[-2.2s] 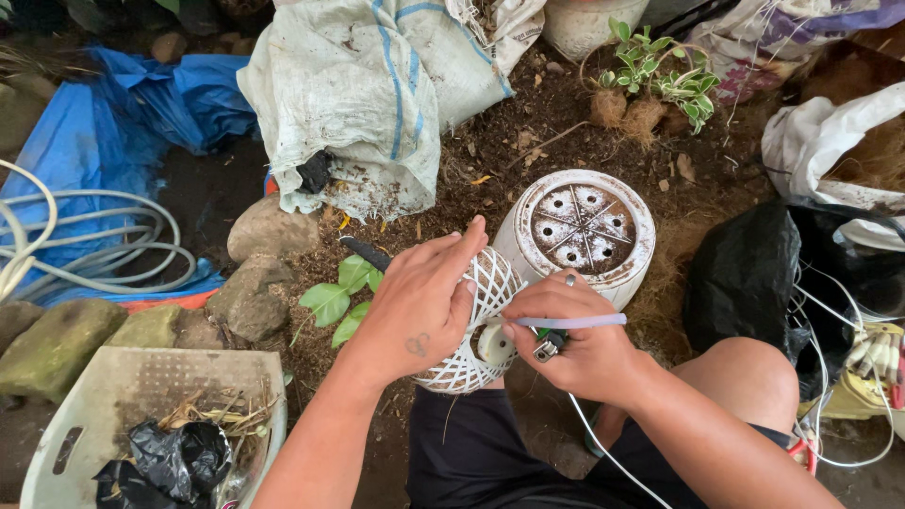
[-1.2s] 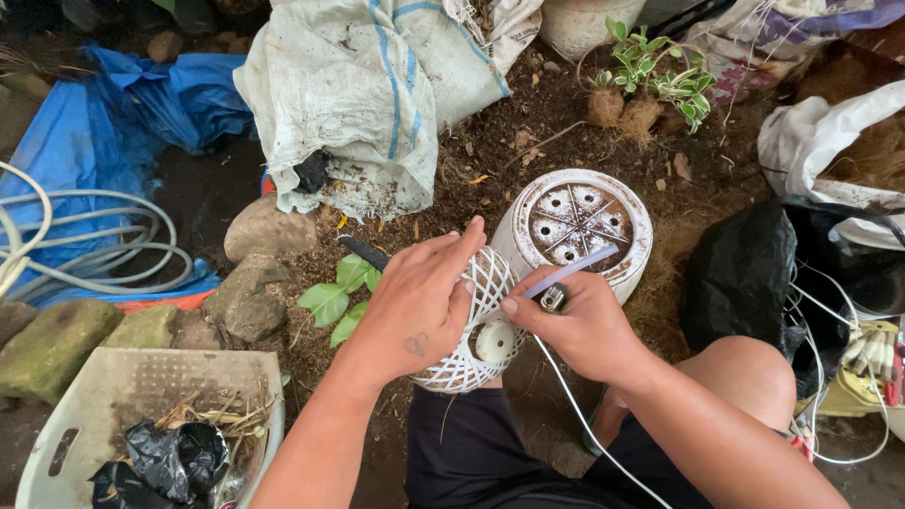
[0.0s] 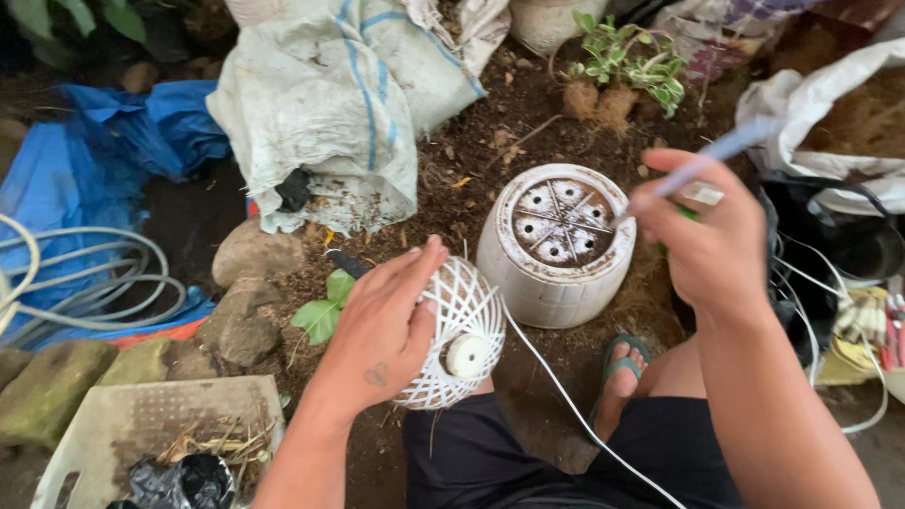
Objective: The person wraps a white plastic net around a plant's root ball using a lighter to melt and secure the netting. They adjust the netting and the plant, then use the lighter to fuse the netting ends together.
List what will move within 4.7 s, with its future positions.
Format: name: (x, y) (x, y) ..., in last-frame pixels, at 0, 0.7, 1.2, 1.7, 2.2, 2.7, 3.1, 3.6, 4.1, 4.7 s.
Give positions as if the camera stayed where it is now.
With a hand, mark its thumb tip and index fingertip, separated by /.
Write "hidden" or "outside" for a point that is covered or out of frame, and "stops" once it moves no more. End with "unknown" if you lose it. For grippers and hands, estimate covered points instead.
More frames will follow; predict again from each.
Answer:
green lighter: (689, 208) (581, 262) (596, 250) (591, 250) (600, 258) stops
translucent glue stick: (700, 165) (608, 239) (579, 262) stops
white plastic cord: (573, 403) (573, 403) (573, 403) (573, 403) (544, 363) (576, 345) (563, 353) (535, 391) stops
left hand: (425, 307)/(433, 237) (419, 297)/(420, 238) (422, 296)/(421, 239) (421, 310)/(427, 250) (426, 348)/(423, 272) (425, 354)/(428, 276) (426, 354)/(434, 278) (421, 359)/(431, 264) (425, 358)/(429, 253) (435, 358)/(423, 246)
right hand: (643, 207)/(654, 169) (577, 280)/(583, 250) (586, 259)/(601, 240) (584, 257)/(585, 232) (507, 295)/(510, 323) (526, 286)/(524, 288) (498, 280)/(499, 283) (498, 299)/(474, 261) (473, 348)/(457, 267) (480, 352)/(454, 262)

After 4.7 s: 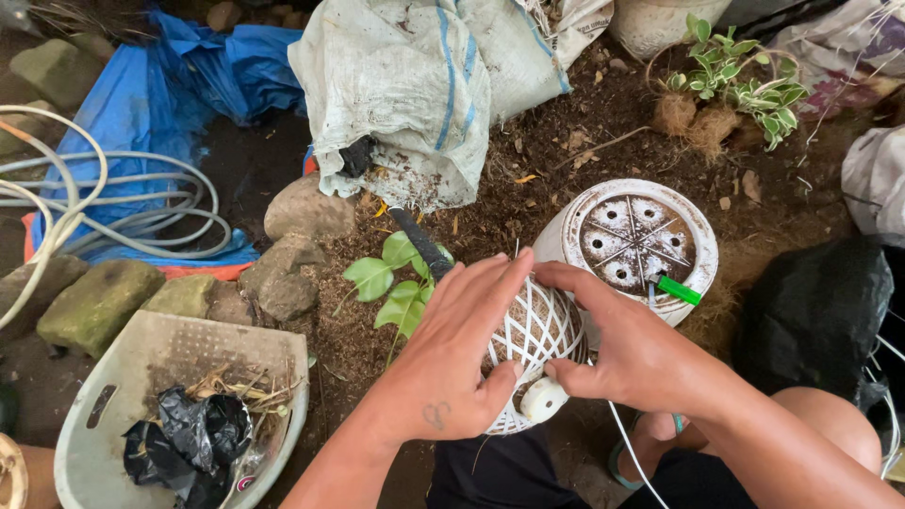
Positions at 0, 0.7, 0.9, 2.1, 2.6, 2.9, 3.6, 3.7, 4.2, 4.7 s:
left hand: (510, 372)/(525, 251) (493, 388)/(513, 294) (499, 393)/(509, 288) (496, 395)/(486, 272) (497, 396)/(487, 275) (497, 398)/(492, 277) (497, 394)/(495, 270) (497, 391)/(496, 268) (499, 392)/(497, 266) (499, 392)/(502, 272)
right hand: (555, 373)/(540, 269) (547, 369)/(540, 270) (548, 370)/(540, 272) (547, 380)/(544, 284) stops

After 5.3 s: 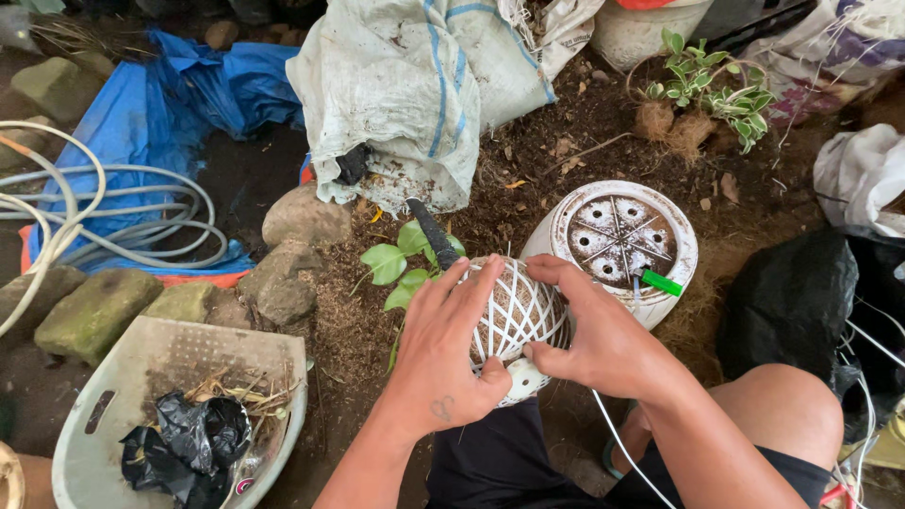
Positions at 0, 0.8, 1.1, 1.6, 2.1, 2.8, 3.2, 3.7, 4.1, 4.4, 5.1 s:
plant with netted root ball: (511, 318) (511, 316) (510, 317) (509, 317) (487, 329) (479, 320) (495, 346) (474, 339) (499, 356) (502, 308) (501, 328)
left hand: (488, 368)/(491, 258) (488, 368)/(490, 257) (488, 369)/(492, 258) (486, 370)/(490, 259) (445, 347)/(433, 265) (461, 359)/(448, 278) (491, 394)/(495, 301) (428, 321)/(427, 275) (468, 356)/(431, 283) (457, 318)/(453, 240) (498, 379)/(502, 282)

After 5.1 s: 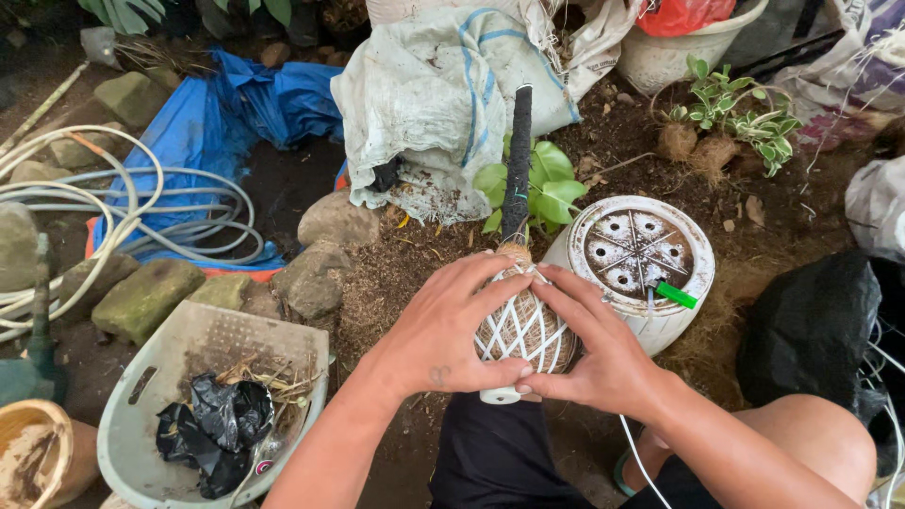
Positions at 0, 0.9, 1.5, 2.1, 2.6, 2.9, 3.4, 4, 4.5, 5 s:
plant with netted root ball: (520, 325) (531, 333) (536, 328) (539, 336) (489, 357) (504, 344) (493, 338) (483, 348) (485, 349) (475, 349)
white plastic cord: (636, 455) (714, 427) (708, 390) (647, 385) (620, 401) (671, 421) (684, 446) (691, 431) (675, 413) (583, 398)
left hand: (514, 372)/(522, 281) (523, 361)/(532, 287) (522, 375)/(536, 294) (526, 396)/(532, 315) (383, 312)/(427, 285) (408, 287)/(452, 269) (550, 416)/(471, 303) (494, 409)/(443, 309) (486, 411)/(439, 310) (444, 386)/(421, 303)
right hand: (525, 387)/(536, 283) (604, 330)/(606, 317) (597, 289)/(600, 284) (559, 294)/(561, 295) (544, 324)/(547, 322) (557, 331)/(569, 331) (531, 341)/(547, 336) (547, 348)/(554, 344) (553, 319)/(558, 320) (522, 315)/(533, 317)

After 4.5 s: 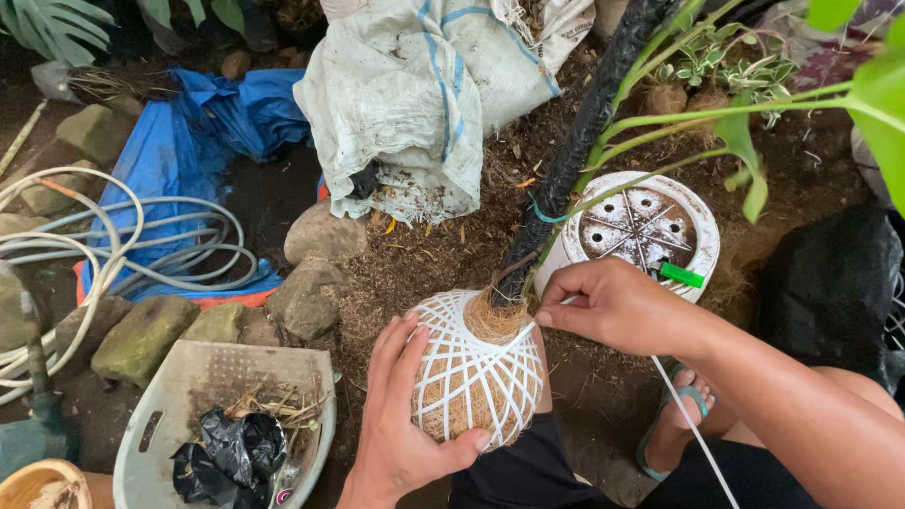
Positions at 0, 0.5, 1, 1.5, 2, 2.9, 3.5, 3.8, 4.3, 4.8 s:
plant with netted root ball: (474, 365) (463, 366) (494, 341) (481, 347) (470, 359) (470, 323) (456, 340) stops
white plastic cord: (682, 407) (585, 395) (628, 393) (648, 402) (621, 362) (615, 448) (647, 471) (642, 469) (647, 485) (622, 458)
left hand: (482, 429)/(420, 330) (432, 414)/(401, 322) (425, 342)/(440, 271) (473, 265)/(470, 238) (469, 312)/(458, 282) (420, 272)/(422, 247) (403, 286)/(384, 261) (402, 287)/(385, 260) (404, 288)/(387, 262) (397, 284)/(387, 260)
right hand: (543, 321)/(549, 320) (512, 316)/(525, 316) (535, 291)/(554, 299) (508, 291)/(495, 268) (542, 298)/(559, 310) (511, 332)/(528, 350) (543, 371)/(558, 388) (536, 371)/(550, 387) (546, 392)/(562, 407) (518, 366)/(524, 375)

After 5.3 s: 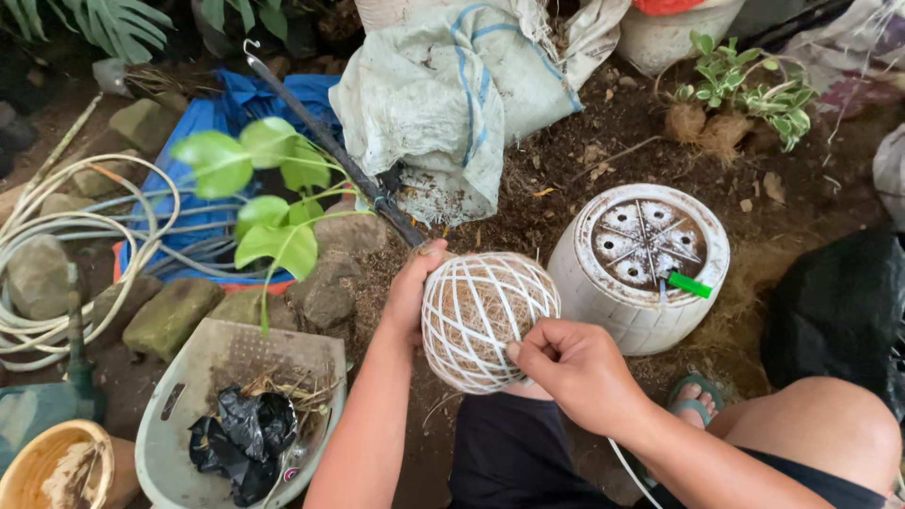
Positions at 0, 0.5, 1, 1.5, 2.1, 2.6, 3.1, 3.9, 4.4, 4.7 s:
plant with netted root ball: (488, 320) (507, 306) (504, 304) (492, 305) (483, 306) (465, 308) (456, 320) (486, 336) (483, 344) (487, 348)
white plastic cord: (628, 467) (658, 476) (697, 490) (684, 485) outside (652, 459) (650, 423) (760, 488) (570, 303) (584, 314)
left hand: (438, 248)/(450, 237) (507, 288)/(499, 252) (490, 284)/(486, 256) (474, 283)/(469, 256) (460, 286)/(455, 257) (429, 293)/(430, 264) (384, 337)/(394, 286) (509, 380)/(494, 291) (484, 401)/(478, 312) (491, 392)/(477, 313)
right hand: (515, 350)/(528, 372) (518, 350)/(531, 368) (555, 368)/(570, 386) (536, 352)/(544, 363) (529, 338)/(531, 343) (512, 326)/(513, 318) (520, 336)/(508, 298) (520, 360)/(527, 318) (553, 320)/(567, 314) (566, 330)/(580, 323)

